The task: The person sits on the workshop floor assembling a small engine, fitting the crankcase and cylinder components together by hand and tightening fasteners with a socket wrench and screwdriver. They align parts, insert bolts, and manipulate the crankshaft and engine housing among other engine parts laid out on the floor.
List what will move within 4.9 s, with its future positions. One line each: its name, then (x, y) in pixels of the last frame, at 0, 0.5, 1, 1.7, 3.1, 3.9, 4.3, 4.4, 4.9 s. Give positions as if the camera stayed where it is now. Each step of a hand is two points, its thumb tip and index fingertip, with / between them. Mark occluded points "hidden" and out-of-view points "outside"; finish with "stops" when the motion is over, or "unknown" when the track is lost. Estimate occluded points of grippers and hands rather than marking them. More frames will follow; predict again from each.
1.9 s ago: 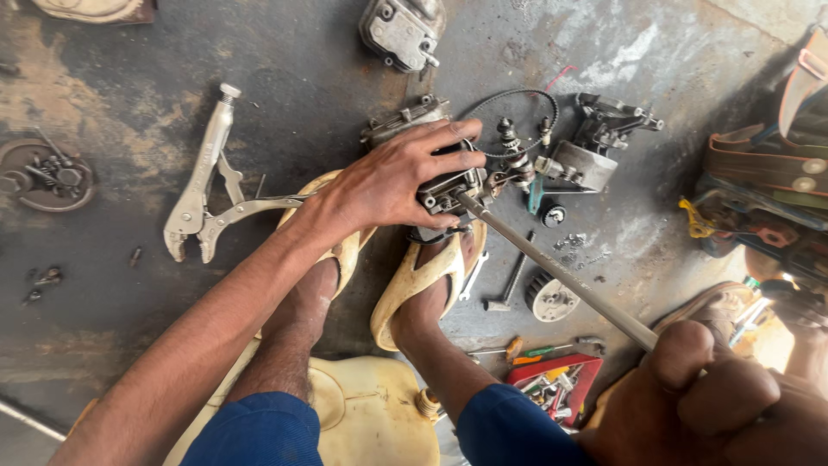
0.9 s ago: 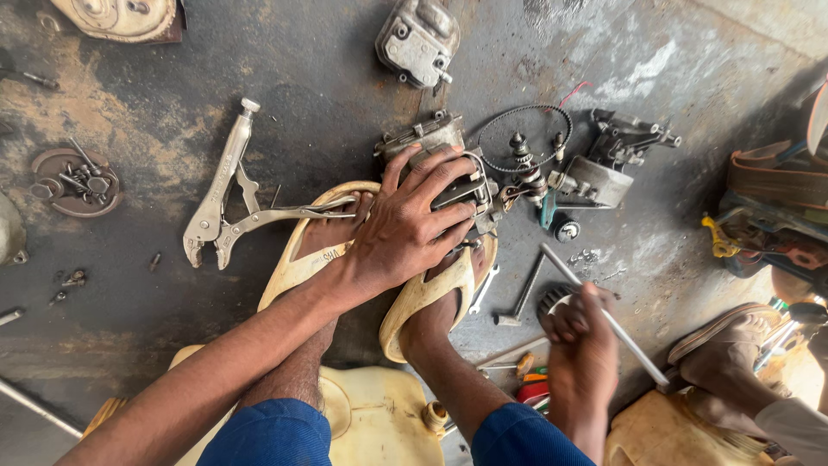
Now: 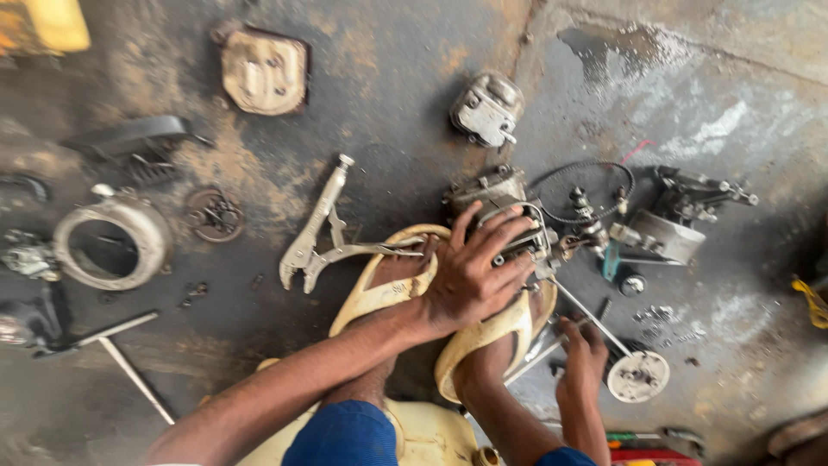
T-handle socket wrench: (554, 344) (561, 346) (614, 332) (729, 313) stops
engine cylinder block: (503, 223) (505, 223) (507, 219) (523, 226) (519, 229) (519, 230) (537, 232) (527, 234) (511, 207)
spark plug: (622, 203) (622, 203) (622, 203) (622, 203) (622, 203) (622, 203) (622, 203) (622, 203) (574, 220)
left hand: (534, 272)/(537, 252) (534, 273)/(536, 257) (529, 274)/(532, 257) (527, 270)/(538, 253) (521, 273)/(521, 259) (508, 273)/(519, 252) (504, 300)/(577, 236) (477, 277)/(554, 235) (490, 262)/(534, 186)
right hand: (569, 316)/(571, 309) (553, 326)/(581, 313) (551, 325)/(587, 310) (591, 322)/(606, 317) (572, 316)/(575, 305) (521, 323)/(524, 304) (571, 303)/(574, 289) (619, 263)/(634, 240) (658, 204)/(676, 196)

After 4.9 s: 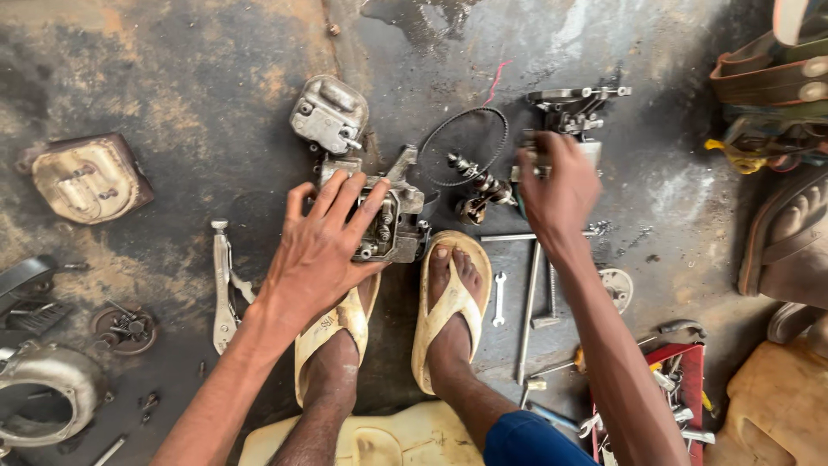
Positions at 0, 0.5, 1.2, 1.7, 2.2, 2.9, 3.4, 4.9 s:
spark plug: (465, 183) (417, 227) stops
right hand: (518, 143)/(531, 127) (432, 260)/(412, 228) (435, 252)/(413, 217) (434, 251)/(414, 220) (438, 254)/(418, 221) (404, 235)/(432, 228) (425, 243)/(415, 221) (410, 241)/(416, 222)

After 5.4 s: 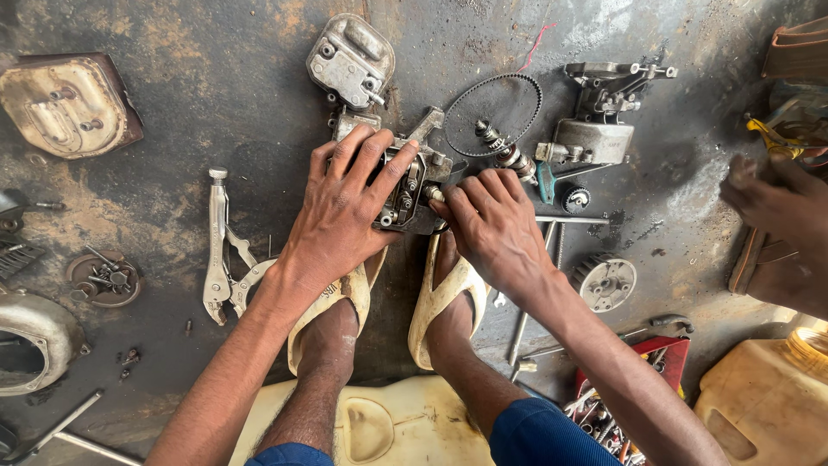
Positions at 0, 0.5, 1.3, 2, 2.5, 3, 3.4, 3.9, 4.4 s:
left hand: (400, 242)/(413, 148) (398, 241)/(413, 148) (403, 241)/(412, 146) (409, 244)/(414, 148) (412, 239)/(413, 146) (414, 235)/(413, 145) (413, 232)/(413, 146) (406, 235)/(411, 146) (405, 230)/(411, 147)
right hand: (437, 211)/(450, 201) (432, 207)/(453, 204) (436, 208)/(451, 201) (426, 196)/(452, 203) (439, 209)/(444, 192) (450, 215)/(449, 199) (431, 197)/(453, 202) (451, 218)/(441, 185) (431, 200)/(454, 210)

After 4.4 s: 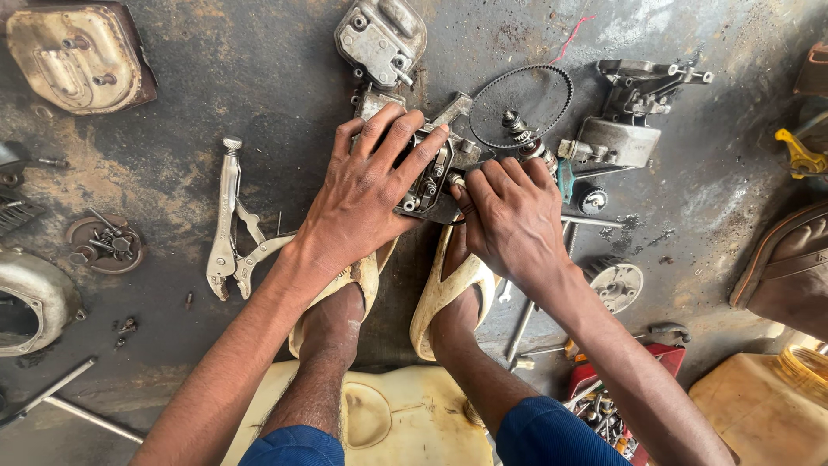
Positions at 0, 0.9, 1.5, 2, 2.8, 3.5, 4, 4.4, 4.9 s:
left hand: (424, 218)/(440, 132) (442, 221)/(440, 129) (437, 220)/(440, 130) (436, 214)/(441, 131) (417, 224)/(441, 132) (412, 224)/(442, 136) (409, 225)/(446, 134) (414, 230)/(446, 132) (419, 224)/(447, 133)
right hand: (456, 188)/(479, 200) (461, 207)/(469, 195) (458, 192)/(472, 195) (452, 190)/(469, 196) (473, 219)/(463, 183) (466, 202)/(473, 189) stops

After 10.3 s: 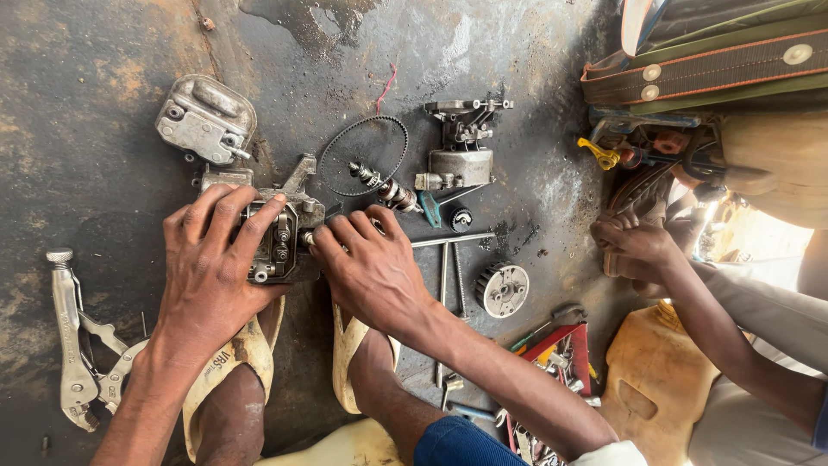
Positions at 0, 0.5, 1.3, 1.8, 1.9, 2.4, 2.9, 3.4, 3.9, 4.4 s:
right hand: (303, 247)/(314, 234) (326, 261)/(321, 241) (314, 259)/(323, 245) (325, 262)/(325, 241) (318, 255)/(325, 244) (313, 247)/(327, 243) stops

